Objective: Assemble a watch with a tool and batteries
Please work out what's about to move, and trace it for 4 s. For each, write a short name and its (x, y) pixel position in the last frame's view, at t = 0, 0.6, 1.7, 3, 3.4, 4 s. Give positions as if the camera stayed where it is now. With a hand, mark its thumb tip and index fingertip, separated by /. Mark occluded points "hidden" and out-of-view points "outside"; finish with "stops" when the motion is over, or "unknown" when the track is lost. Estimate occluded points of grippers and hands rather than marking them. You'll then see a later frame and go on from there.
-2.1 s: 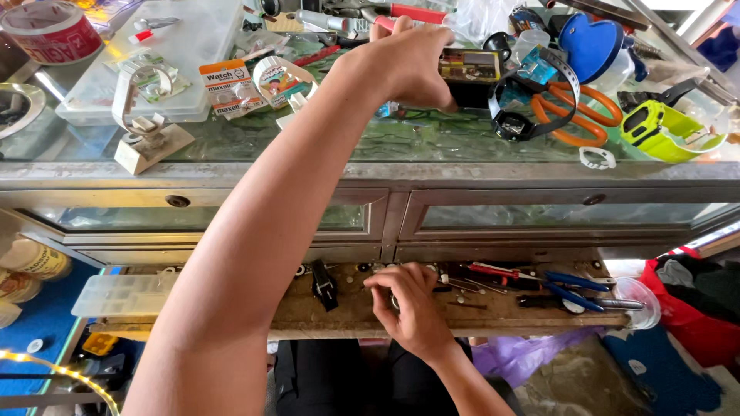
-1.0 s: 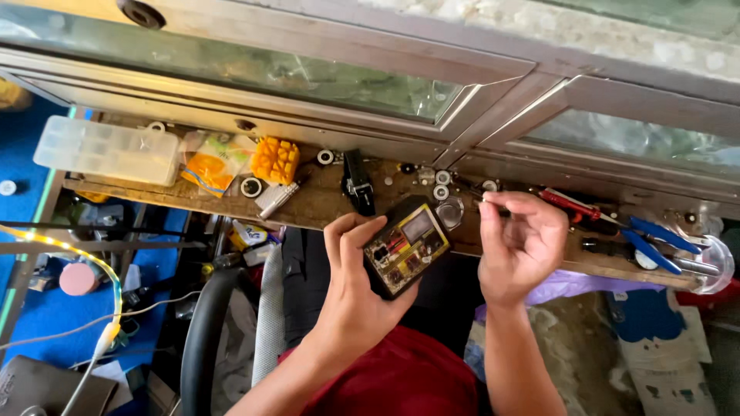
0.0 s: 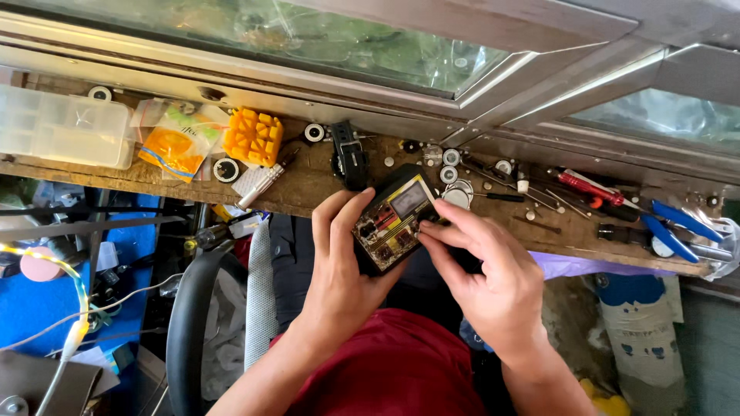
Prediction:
black and yellow battery tester: (393, 221) (396, 217) (371, 243) (373, 237) stops
small silver button battery: (416, 228) (414, 223) (423, 209) stops
small silver button battery: hidden hidden (445, 195) (394, 245) (397, 246) (403, 249)
left hand: (405, 254)/(368, 194) (405, 252)/(369, 191) (391, 270)/(336, 219) (385, 270)/(339, 215) (388, 268)/(342, 215) (393, 270)/(347, 217)
right hand: (423, 234)/(437, 205) (421, 231)/(435, 221) (455, 203)/(461, 197) (399, 247)/(405, 251) (401, 249)/(405, 248) (405, 253)/(411, 245)

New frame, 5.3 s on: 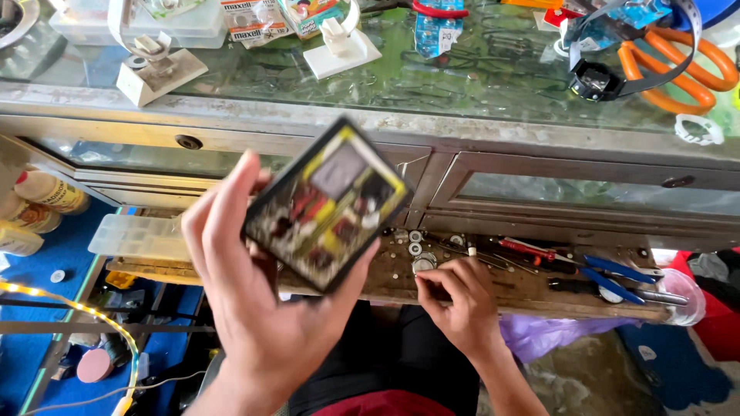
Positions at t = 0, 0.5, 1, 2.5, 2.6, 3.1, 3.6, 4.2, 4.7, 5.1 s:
black and yellow battery tester: (327, 206) (373, 155) (413, 109) hidden hidden hidden hidden hidden hidden hidden
black digital wristwatch: (339, 250) (339, 250) hidden (357, 276) (362, 280) (360, 279) (365, 280) (369, 283) (374, 288) (379, 292)
right hand: (422, 274)/(425, 278) (420, 278)/(422, 281) (414, 278)/(416, 276) (411, 309)/(404, 299) (417, 314)/(413, 305) (403, 321)/(392, 316) (388, 334)/(380, 330) (416, 301)/(414, 291) (405, 273)/(404, 268) (411, 269)/(411, 268)

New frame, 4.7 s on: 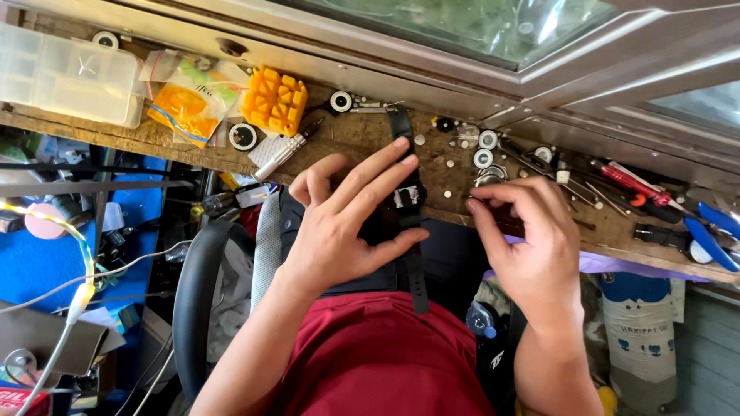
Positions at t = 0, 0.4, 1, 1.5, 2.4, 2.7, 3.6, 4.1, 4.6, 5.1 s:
black digital wristwatch: (407, 196) (408, 198) (400, 190) (406, 205) (409, 220) (415, 229) (422, 245) (423, 244) stops
small silver button battery: (469, 196) (478, 193) (523, 227) (440, 204) (431, 218) (431, 225) (435, 239) (437, 237) hidden hidden
left hand: (427, 229)/(411, 162) (426, 224)/(412, 172) (450, 222)/(384, 155) (447, 219)/(376, 171) (414, 239)/(392, 212) (414, 245)/(397, 222) (428, 261)/(415, 242) (428, 257)/(417, 240) (429, 256)/(419, 241) (424, 254)/(411, 234)
right hand: (474, 201)/(475, 194) (483, 195)/(483, 194) (524, 230)/(539, 231) (448, 215)/(451, 210) (443, 222)/(441, 222) (442, 228)/(444, 227) (447, 237)/(451, 242) (449, 236)/(453, 240) (441, 237)/(445, 241) (443, 242)/(446, 238)

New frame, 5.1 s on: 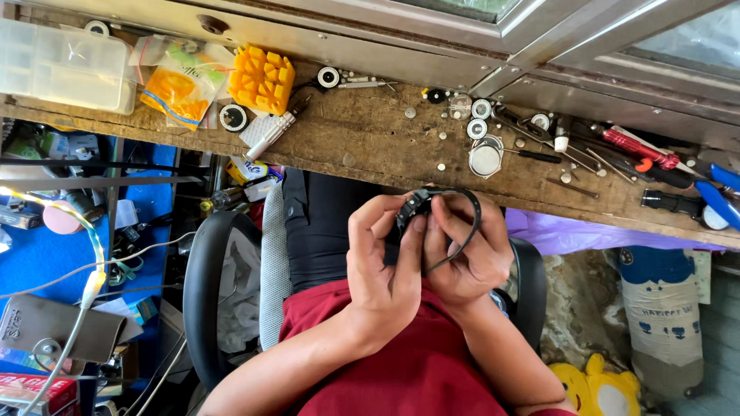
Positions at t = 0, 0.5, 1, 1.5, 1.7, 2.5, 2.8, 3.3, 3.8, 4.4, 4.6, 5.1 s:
black digital wristwatch: (414, 207) (415, 203) (427, 199) (414, 182) (414, 176) (416, 169) (416, 169) (416, 171) stops
black tweezers: hidden hidden hidden hidden hidden hidden hidden hidden hidden (716, 157) outside outside
blue-handled pliers: (721, 190) (721, 190) (721, 190) (721, 190) (721, 190) (730, 180) outside outside outside outside stops
left hand: (414, 222)/(399, 201) (417, 217)/(400, 198) (431, 216)/(409, 191) (416, 194)/(396, 148) (414, 188)/(396, 147) (424, 184)/(409, 155) (422, 184)/(409, 160) (422, 186)/(410, 162) (423, 185)/(410, 161) (424, 185)/(411, 161) (423, 185)/(410, 160) (417, 187)/(410, 158)
right hand: (433, 209)/(436, 204) (434, 212)/(434, 203) (456, 213)/(451, 199) (552, 196)/(549, 182) (625, 194)/(631, 181) outside/(735, 174) (734, 174)/(716, 158) (737, 174)/(731, 161) (717, 150)/(727, 150) (710, 158)/(715, 153) outside outside

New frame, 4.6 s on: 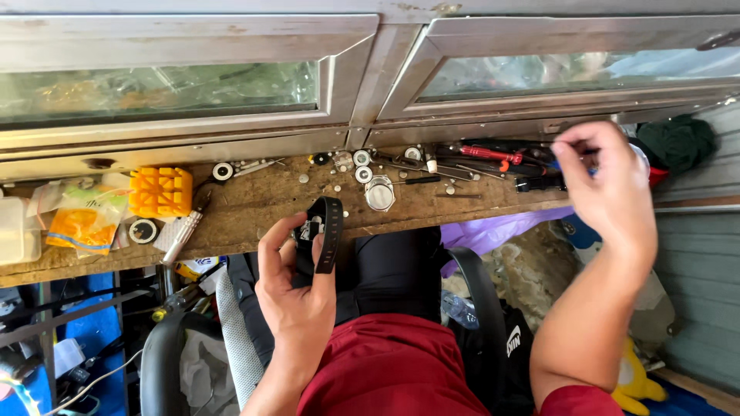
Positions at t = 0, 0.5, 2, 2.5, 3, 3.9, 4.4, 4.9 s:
black digital wristwatch: (312, 231) (314, 234) (332, 233) stops
black tweezers: (572, 150) (590, 197) (390, 252) (388, 252) (382, 258) (392, 250) (392, 249) (399, 251)
left hand: (321, 241)/(304, 223) (317, 243)/(302, 222) (336, 241)/(328, 231) (335, 243)/(330, 233) (331, 243)/(323, 231) (331, 241)/(320, 228) (331, 243)/(324, 229) (327, 243)/(317, 226)
right hand: (559, 147)/(561, 144) (614, 174)/(596, 181) (363, 245)/(352, 247) (356, 236)/(353, 253) (350, 244)/(346, 256) (359, 242)/(355, 240) (357, 240)/(357, 248) (370, 245)/(363, 234)

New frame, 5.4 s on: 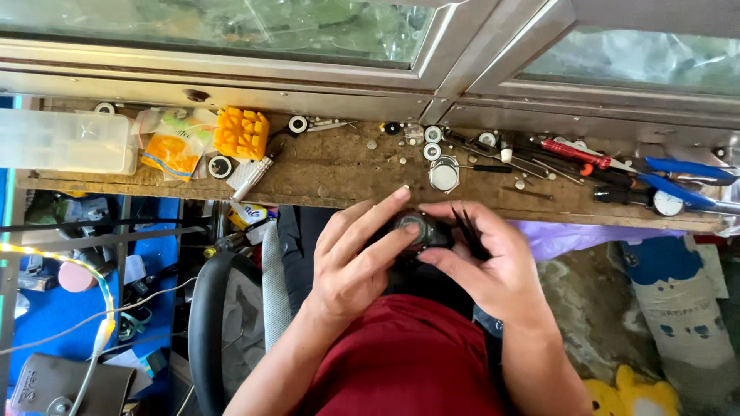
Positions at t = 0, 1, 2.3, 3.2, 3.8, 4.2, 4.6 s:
black digital wristwatch: (414, 231) (418, 251) (427, 260) (429, 263) (421, 242) (401, 241) (339, 228)
black tweezers: (468, 233) (479, 246) hidden hidden hidden hidden hidden
left hand: (398, 240)/(419, 226) (400, 241)/(407, 236) (405, 260)/(416, 265) (411, 272)/(420, 258) (396, 245)/(397, 227) (395, 250)/(376, 209) (336, 233)/(352, 215)
right hand: (425, 250)/(429, 206) (431, 268)/(437, 227) (399, 280)/(423, 221) (410, 277)/(430, 235) (415, 258)/(420, 240) (408, 248)/(405, 259) (402, 246)/(403, 231)

